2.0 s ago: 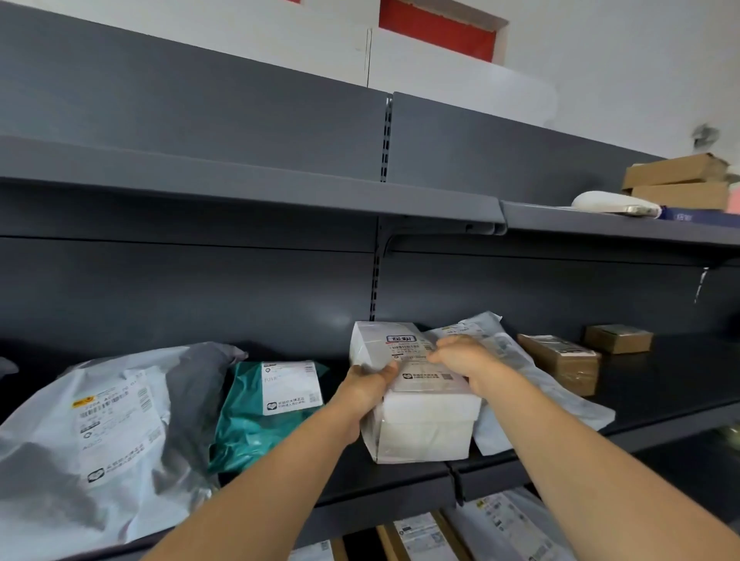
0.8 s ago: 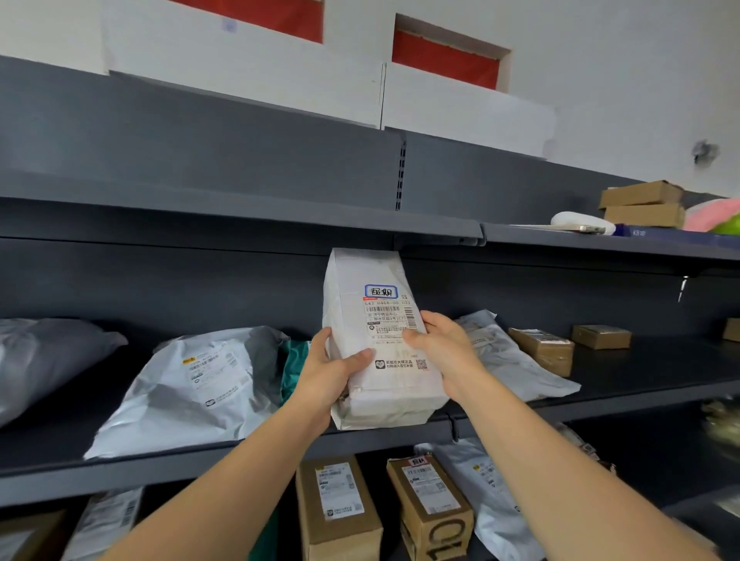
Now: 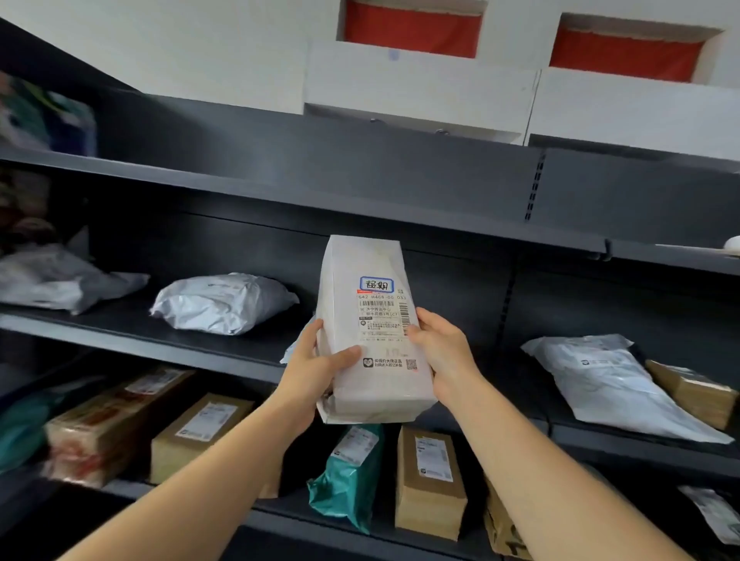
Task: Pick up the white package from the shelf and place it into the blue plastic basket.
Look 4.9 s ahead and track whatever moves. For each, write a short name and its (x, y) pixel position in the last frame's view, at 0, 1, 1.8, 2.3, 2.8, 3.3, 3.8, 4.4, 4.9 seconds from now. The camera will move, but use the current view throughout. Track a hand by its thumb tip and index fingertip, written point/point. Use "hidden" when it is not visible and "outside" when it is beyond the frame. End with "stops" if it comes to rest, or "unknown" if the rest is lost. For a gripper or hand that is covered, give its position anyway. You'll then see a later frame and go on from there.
white box-shaped package: (370, 330) outside outside hidden outside outside outside outside outside
left hand: (362, 352)/(342, 321) outside unknown
right hand: (407, 329)/(408, 316) outside outside unknown

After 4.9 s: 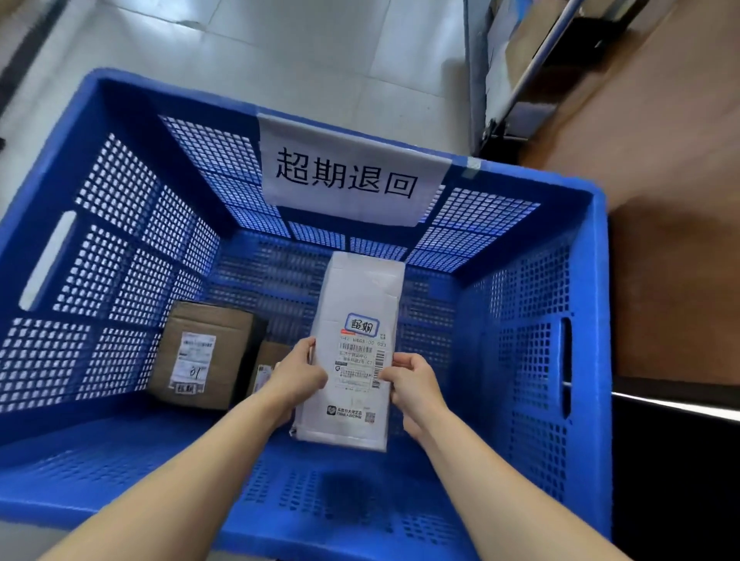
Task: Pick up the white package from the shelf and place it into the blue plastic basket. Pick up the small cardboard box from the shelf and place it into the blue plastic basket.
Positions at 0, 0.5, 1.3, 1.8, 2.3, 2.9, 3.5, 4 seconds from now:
white box-shaped package: (353, 350) (348, 366) (324, 372) (326, 370) (324, 382) (324, 382) hidden hidden
left hand: (318, 384)/(323, 343) (325, 390)/(330, 365) (311, 391)/(322, 380) (315, 386)/(307, 367) (364, 362)/(360, 353) (534, 350)/(525, 330) unknown
right hand: (383, 374)/(384, 359) (367, 386)/(371, 375) (339, 395)/(340, 386) (352, 394)/(356, 384) (398, 360)/(396, 352) (587, 339)/(570, 333) unknown

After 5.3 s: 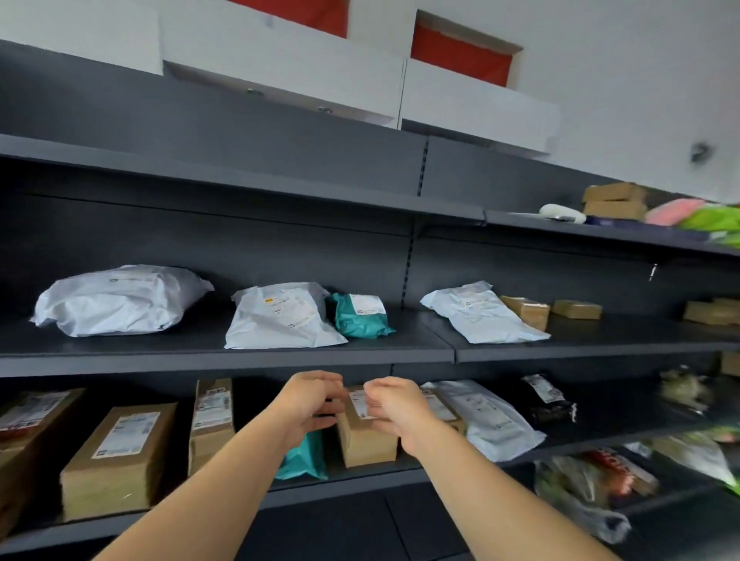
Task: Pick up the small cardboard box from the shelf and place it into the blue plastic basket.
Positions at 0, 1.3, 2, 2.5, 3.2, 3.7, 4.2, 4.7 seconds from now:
small cardboard box: (526, 312) (526, 312) (526, 312) (526, 312) (526, 312) (526, 315) (520, 305) (497, 279)
pale grey plastic mailer bag: (480, 315) (480, 315) (489, 315) (489, 308) (492, 308) (506, 300) stops
left hand: (340, 391)/(346, 380) (469, 316)/(475, 311) (478, 305)/(453, 302) (469, 309)/(470, 303) (458, 304)/(433, 300) (526, 292)/(522, 296) (520, 301)/(515, 299) (500, 281)/(492, 276)
right hand: (363, 386)/(362, 388) (493, 316)/(491, 316) (497, 294)/(499, 294) (491, 305)/(487, 303) (491, 300)/(491, 297) (540, 293)/(543, 294) (541, 302)/(542, 300) (519, 280)/(521, 276)

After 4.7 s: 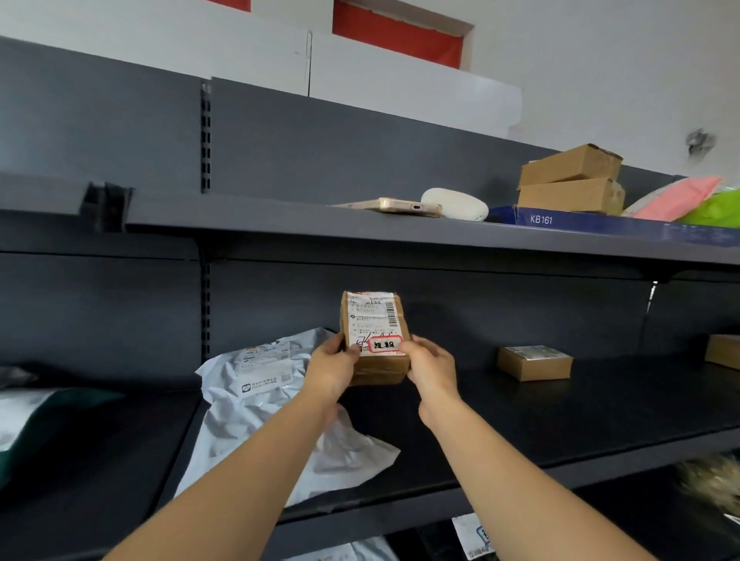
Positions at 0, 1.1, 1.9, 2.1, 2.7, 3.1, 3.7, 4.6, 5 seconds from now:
small cardboard box: (375, 337) (95, 345) hidden hidden hidden hidden hidden hidden hidden
left hand: (357, 347)/(355, 334) (40, 368)/(61, 347) unknown
right hand: (394, 345)/(405, 335) (115, 354)/(101, 353) unknown

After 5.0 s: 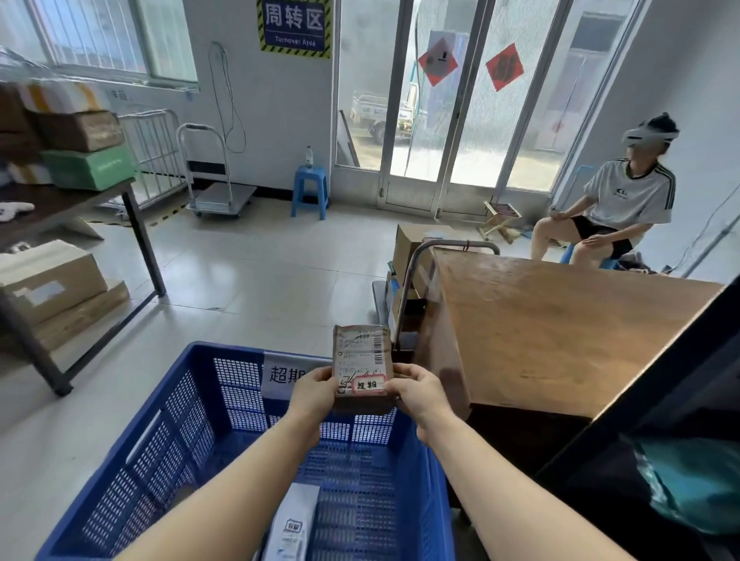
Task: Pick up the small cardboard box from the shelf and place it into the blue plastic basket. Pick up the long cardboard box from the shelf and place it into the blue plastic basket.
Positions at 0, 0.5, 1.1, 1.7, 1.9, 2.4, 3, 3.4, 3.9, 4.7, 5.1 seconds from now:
small cardboard box: (363, 368) (361, 389) (356, 441) (345, 503) (340, 524) outside outside outside outside hidden hidden
left hand: (340, 377)/(346, 371) (343, 401)/(344, 395) (341, 462)/(342, 455) (320, 521)/(336, 518) (320, 539)/(334, 538) outside (319, 554)/(321, 554) (334, 504)/(338, 498) (374, 446)/(380, 442) (546, 394)/(554, 390) (689, 439)/(699, 437)
right hand: (384, 387)/(385, 369) (375, 408)/(379, 391) (371, 455)/(367, 443) (357, 512)/(348, 508) (352, 532)/(348, 531) outside (348, 545)/(345, 552) (356, 501)/(350, 505) (391, 451)/(384, 453) (592, 418)/(578, 416) outside

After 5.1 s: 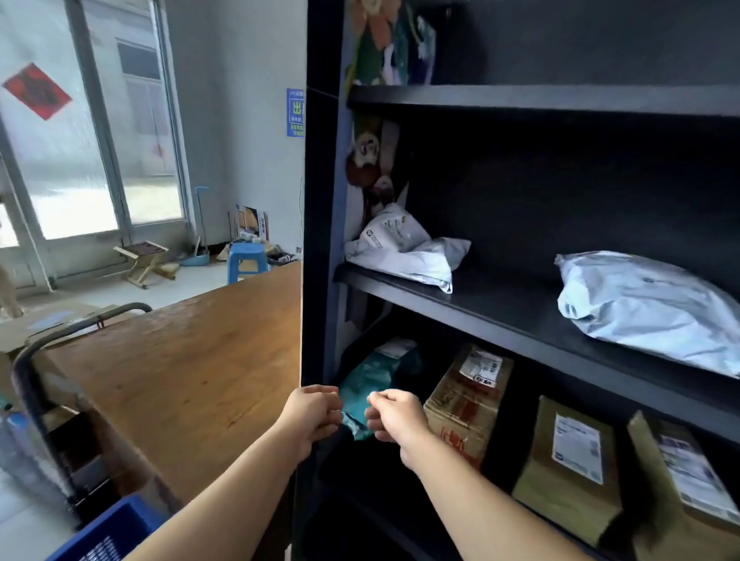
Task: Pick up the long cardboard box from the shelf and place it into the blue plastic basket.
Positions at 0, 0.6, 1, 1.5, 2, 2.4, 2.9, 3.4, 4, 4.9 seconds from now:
long cardboard box with red print: (468, 403) (468, 403) (468, 403) (468, 403) (468, 403) (468, 403) (460, 413) (452, 402) (412, 432) outside
teal plastic mailer bag: (372, 382) (372, 382) (373, 402) (374, 399) (373, 397) (364, 388) stops
left hand: (335, 400)/(339, 391) (369, 366)/(374, 361) (373, 364)/(372, 356) (373, 367)/(379, 364) (368, 369)/(376, 360) (428, 361)/(424, 362) (445, 394)/(446, 405) (431, 391)/(435, 398) (386, 423)/(395, 430) outside
right hand: (371, 396)/(365, 404) (401, 363)/(398, 364) (394, 362)/(392, 362) (398, 370)/(392, 372) (401, 373)/(396, 366) (446, 356)/(448, 363) (487, 403)/(503, 405) (473, 397)/(489, 397) (431, 426)/(434, 421) outside

